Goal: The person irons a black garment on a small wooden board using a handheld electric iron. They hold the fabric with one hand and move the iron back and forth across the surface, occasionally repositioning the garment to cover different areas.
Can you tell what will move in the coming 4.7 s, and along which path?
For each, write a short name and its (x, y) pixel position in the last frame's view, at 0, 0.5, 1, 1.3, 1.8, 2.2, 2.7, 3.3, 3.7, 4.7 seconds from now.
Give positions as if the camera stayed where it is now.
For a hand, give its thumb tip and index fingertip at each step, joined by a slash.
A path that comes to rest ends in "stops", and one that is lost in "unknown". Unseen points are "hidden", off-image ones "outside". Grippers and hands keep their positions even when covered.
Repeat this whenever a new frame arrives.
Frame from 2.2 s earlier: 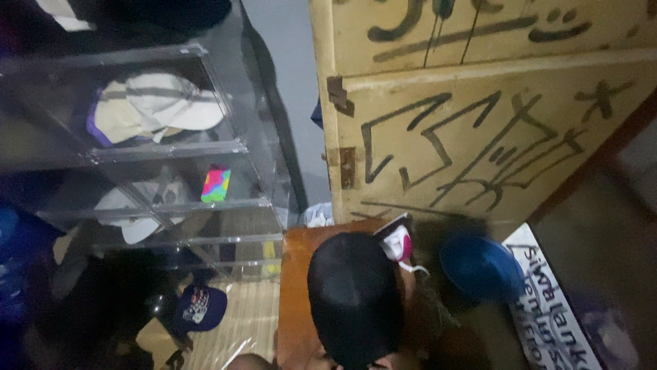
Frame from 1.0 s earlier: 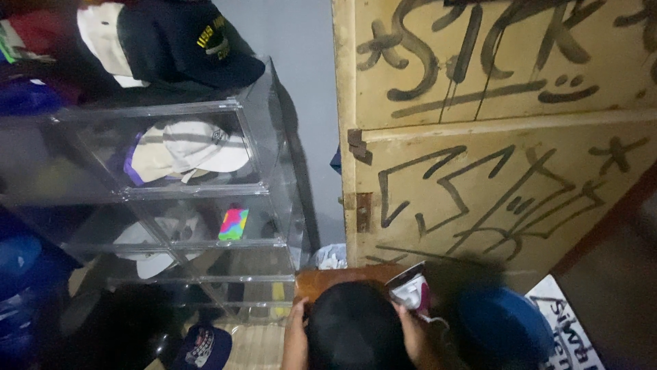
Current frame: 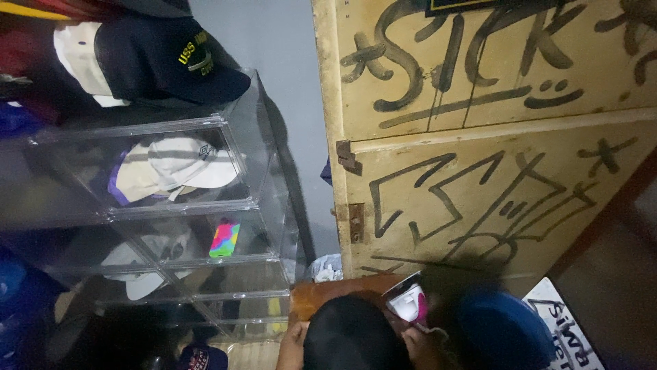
white and pink electric iron: (408, 301) (402, 296) (407, 264) (373, 328) (364, 336) (349, 297) (349, 316) (360, 330) (337, 291) (344, 313)
black cap: (352, 335) (355, 328) (361, 343) (353, 338) (347, 342) (351, 345) (345, 349) (347, 350) (352, 353) (339, 350)
left hand: (308, 320)/(311, 327) (352, 339)/(330, 302) (345, 327)/(320, 290) (335, 324)/(311, 293) (334, 321)/(315, 292) (327, 320)/(312, 293) (327, 321)/(315, 295) (328, 324)/(314, 296) (325, 325)/(311, 297) (330, 335)/(324, 333)
right hand: (403, 335)/(408, 339) (403, 308)/(419, 296) (426, 272)/(428, 258) (381, 305)/(378, 289) (384, 310)/(378, 305) (362, 271)/(359, 271) (368, 291)/(368, 291) (384, 305)/(377, 306) (351, 265)/(350, 266) (367, 285)/(363, 284)

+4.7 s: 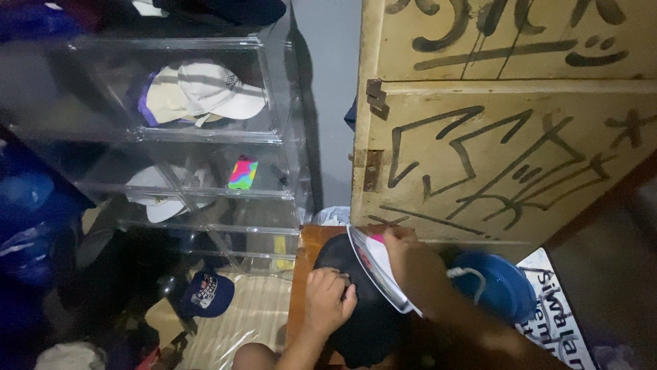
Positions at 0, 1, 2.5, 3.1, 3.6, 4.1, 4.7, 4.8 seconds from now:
white and pink electric iron: (381, 267) (376, 261) (366, 253) (341, 236) (380, 266) (356, 237) (379, 247) (378, 246)
right hand: (396, 245)/(392, 244) (388, 241)/(388, 243) (383, 232)/(376, 231) (353, 218)/(349, 217) (398, 242)/(398, 246) (373, 218)/(370, 219) (395, 224)/(391, 226) (394, 223)/(391, 227)

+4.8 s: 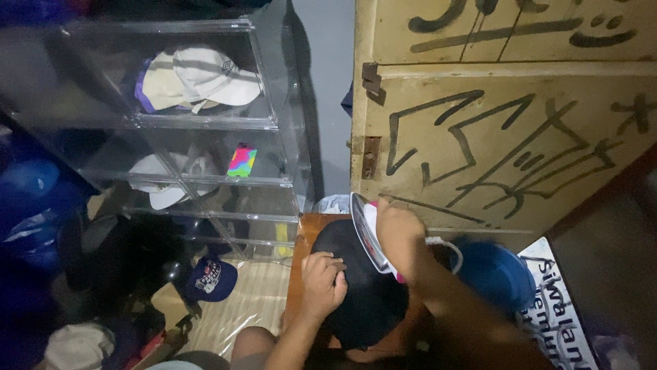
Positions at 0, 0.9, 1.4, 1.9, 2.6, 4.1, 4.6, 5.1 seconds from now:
white and pink electric iron: (374, 233) (382, 267) (370, 243) (377, 267) (381, 255) (397, 283) (392, 266) (411, 262)
left hand: (343, 273)/(346, 269) (339, 276)/(347, 268) (341, 272)/(341, 254) (341, 273)/(342, 249) (340, 270)/(341, 249) (342, 270)/(344, 248) (344, 271)/(345, 246) (362, 305)/(317, 260)
right hand: (390, 210)/(387, 214) (399, 243)/(398, 240) (387, 226)/(382, 225) (389, 243)/(393, 247) (400, 233)/(398, 234) (418, 275)/(416, 265) (419, 252)/(414, 251) (424, 258)/(426, 245)

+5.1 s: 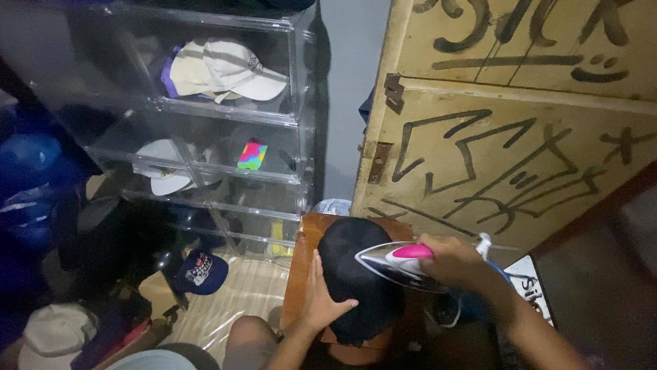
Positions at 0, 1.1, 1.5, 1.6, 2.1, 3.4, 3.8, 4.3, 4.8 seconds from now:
white and pink electric iron: (408, 264) (399, 252) (354, 292) (353, 294) (357, 285) (381, 263) (371, 270) (364, 287) (398, 281)
left hand: (355, 303)/(316, 256) (354, 303)/(313, 259) (341, 295)/(313, 263) (343, 297)/(312, 264) (340, 298)/(313, 265) (354, 305)/(314, 265) (353, 306)/(315, 265) (349, 305)/(315, 265) (339, 245)/(323, 221)
right hand: (420, 261)/(422, 250) (394, 243)/(410, 233) (351, 295)/(369, 276) (350, 294)/(368, 277) (356, 290)/(375, 274) (379, 258)/(396, 245) (372, 264)/(390, 251) (366, 285)/(386, 272) (407, 269)/(410, 262)

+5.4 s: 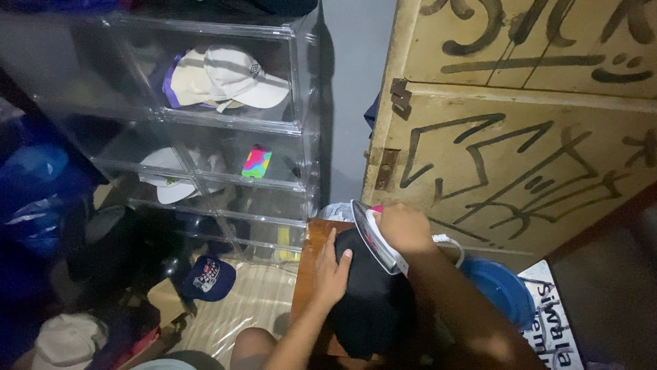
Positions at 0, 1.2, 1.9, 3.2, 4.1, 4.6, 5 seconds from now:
white and pink electric iron: (379, 235) (395, 265) (394, 262) (372, 234) (369, 234) (402, 284) (370, 234)
right hand: (378, 214)/(389, 215) (396, 240)/(410, 249) (393, 230)/(403, 228) (361, 213)/(383, 218) (361, 207)/(377, 219) (400, 257)/(409, 264) (365, 204)/(380, 217)

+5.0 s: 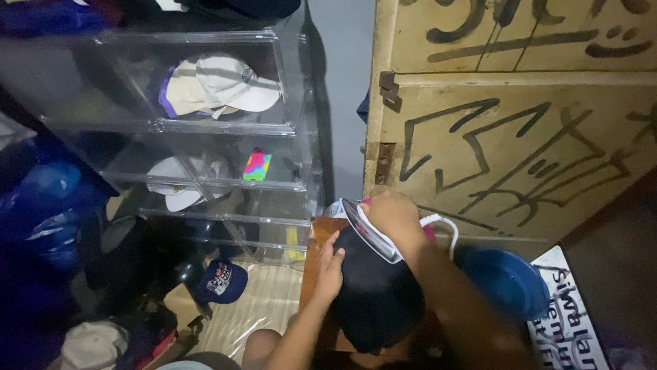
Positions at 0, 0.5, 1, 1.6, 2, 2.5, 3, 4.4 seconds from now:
white and pink electric iron: (373, 229) (403, 270) (379, 235) (369, 229) (395, 258) (368, 228) (404, 272) (382, 236)
right hand: (365, 200)/(381, 212) (398, 247)/(410, 246) (372, 210)/(384, 213) (357, 210)/(374, 208) (386, 232)/(408, 233) (360, 204)/(377, 212) (400, 237)/(409, 244) (375, 213)/(387, 216)

